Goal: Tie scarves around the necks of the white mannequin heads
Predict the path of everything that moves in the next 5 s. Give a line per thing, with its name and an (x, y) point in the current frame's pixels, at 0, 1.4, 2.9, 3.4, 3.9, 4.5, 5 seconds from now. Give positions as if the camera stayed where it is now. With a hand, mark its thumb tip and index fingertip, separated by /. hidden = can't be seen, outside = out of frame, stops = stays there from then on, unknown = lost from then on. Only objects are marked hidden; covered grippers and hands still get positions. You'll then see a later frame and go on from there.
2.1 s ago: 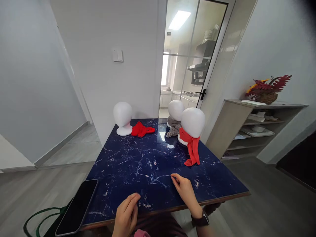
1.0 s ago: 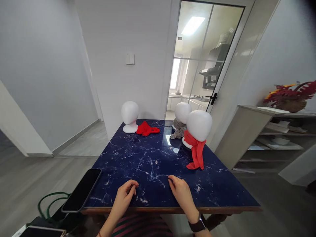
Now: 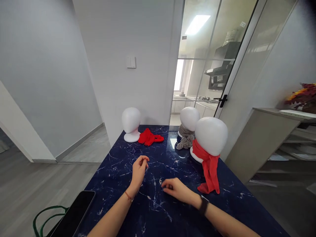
white mannequin head: (131, 122) hidden (146, 142) stops
bright red scarf: (149, 138) (163, 145) (179, 166) (176, 174) (172, 174) (182, 175) (187, 177)
right hand: (166, 189)/(162, 189) (159, 150)/(157, 147) (186, 159)/(184, 159) (187, 159)/(186, 159) (177, 172)/(178, 155) (220, 160)/(213, 158) (229, 161)/(221, 161)

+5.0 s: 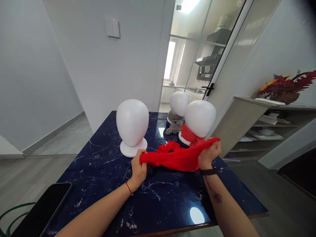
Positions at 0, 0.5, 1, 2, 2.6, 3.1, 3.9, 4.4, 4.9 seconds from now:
bright red scarf: (177, 158) (154, 164) (147, 166) (160, 180) (162, 163) (151, 176) (175, 188) (147, 191) (150, 155)
left hand: (145, 156)/(148, 157) (137, 170)/(138, 171) (81, 210)/(83, 201) (119, 164)/(127, 165) (78, 196)/(87, 198) (104, 187)/(113, 180) (127, 212)/(130, 216) (105, 194)/(111, 193) (108, 193)/(110, 203)
right hand: (216, 141)/(208, 141) (156, 175)/(150, 165) (183, 146)/(179, 139) (149, 186)/(146, 184) (190, 158)/(188, 165) (163, 176)/(159, 171) (137, 222)/(139, 205) (147, 195)/(148, 203) (166, 136)/(156, 140)

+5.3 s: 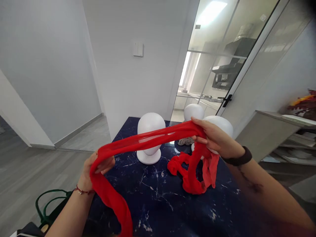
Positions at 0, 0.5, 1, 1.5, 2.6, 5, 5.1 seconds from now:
bright red scarf: (170, 133) (169, 102) (175, 156) (166, 160) (162, 160) hidden (157, 191)
left hand: (103, 155)/(99, 166) (128, 119)/(126, 119) (134, 134)/(133, 137) (140, 148)/(142, 148) (149, 158)/(153, 156) unknown
right hand: (190, 118)/(188, 131) (177, 101)/(175, 100) (164, 129)/(164, 127) (159, 154)/(158, 152) unknown

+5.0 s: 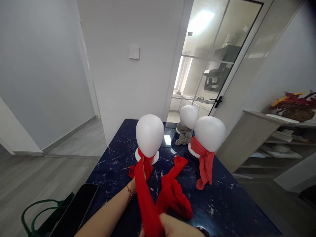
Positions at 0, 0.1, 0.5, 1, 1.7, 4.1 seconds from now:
bright red scarf: hidden (159, 191) (182, 155) (145, 112) (159, 159) (136, 127)

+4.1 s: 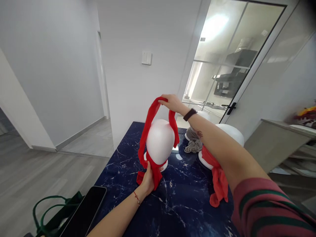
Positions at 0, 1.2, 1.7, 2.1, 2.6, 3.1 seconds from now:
bright red scarf: (147, 132) (156, 184) (151, 185) (144, 183) (149, 189) (153, 169)
right hand: (160, 101)/(160, 103) (143, 234)/(142, 231) outside outside/(117, 236) (155, 230)/(152, 234) (154, 158)/(150, 156)

